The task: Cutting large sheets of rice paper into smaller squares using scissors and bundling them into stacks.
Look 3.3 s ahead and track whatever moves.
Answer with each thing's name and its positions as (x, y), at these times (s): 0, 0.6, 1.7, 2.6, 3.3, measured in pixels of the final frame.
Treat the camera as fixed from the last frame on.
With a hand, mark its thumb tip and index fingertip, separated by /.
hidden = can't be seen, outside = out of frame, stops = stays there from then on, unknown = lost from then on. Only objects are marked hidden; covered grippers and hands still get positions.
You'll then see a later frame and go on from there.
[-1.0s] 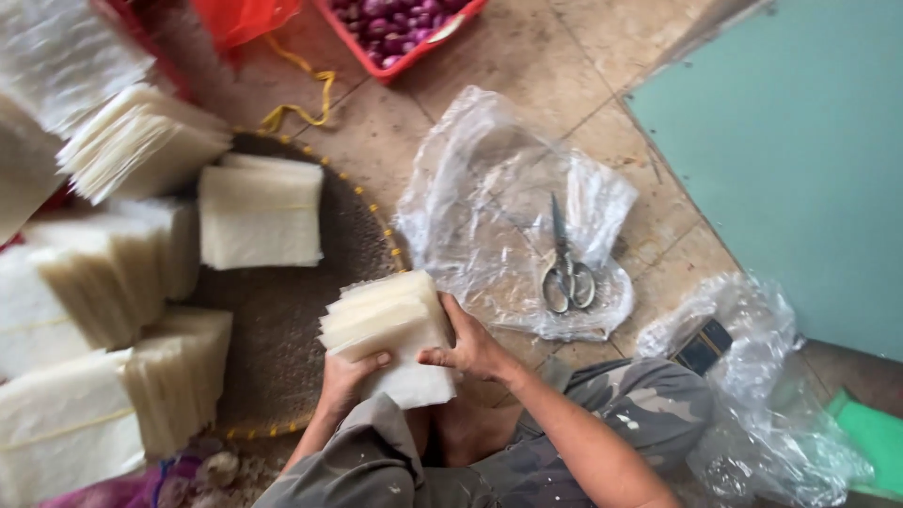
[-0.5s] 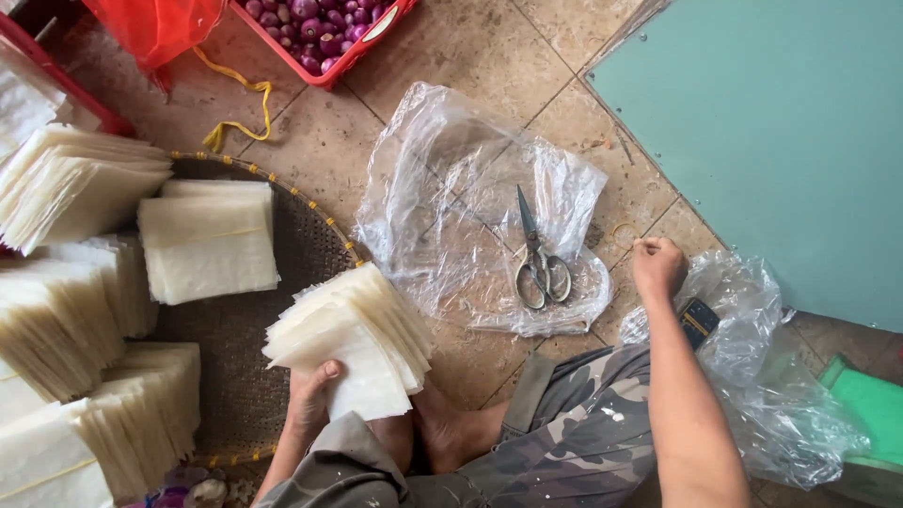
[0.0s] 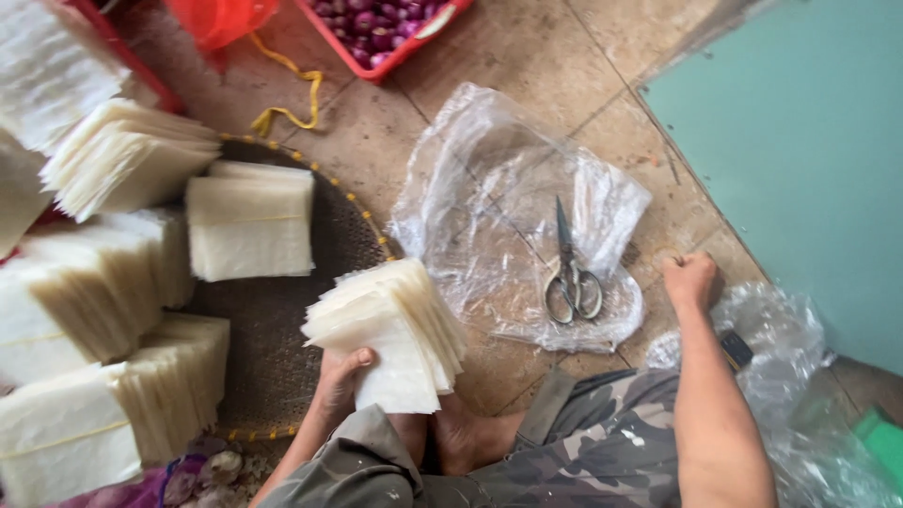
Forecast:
stack of square rice paper sheets: (387, 333) (403, 343) (404, 353) (375, 324) (362, 332)
thin yellow rubber band: (673, 258) (494, 299) (458, 296) hidden hidden
left hand: (372, 352)/(355, 326) (390, 359)/(379, 332) (384, 356)/(380, 328) (360, 340)/(366, 312) (404, 356)/(355, 317)
right hand: (682, 260)/(680, 270) (498, 298)/(497, 288) (538, 275)/(458, 263) (445, 463)/(412, 364) (359, 393)/(362, 334)

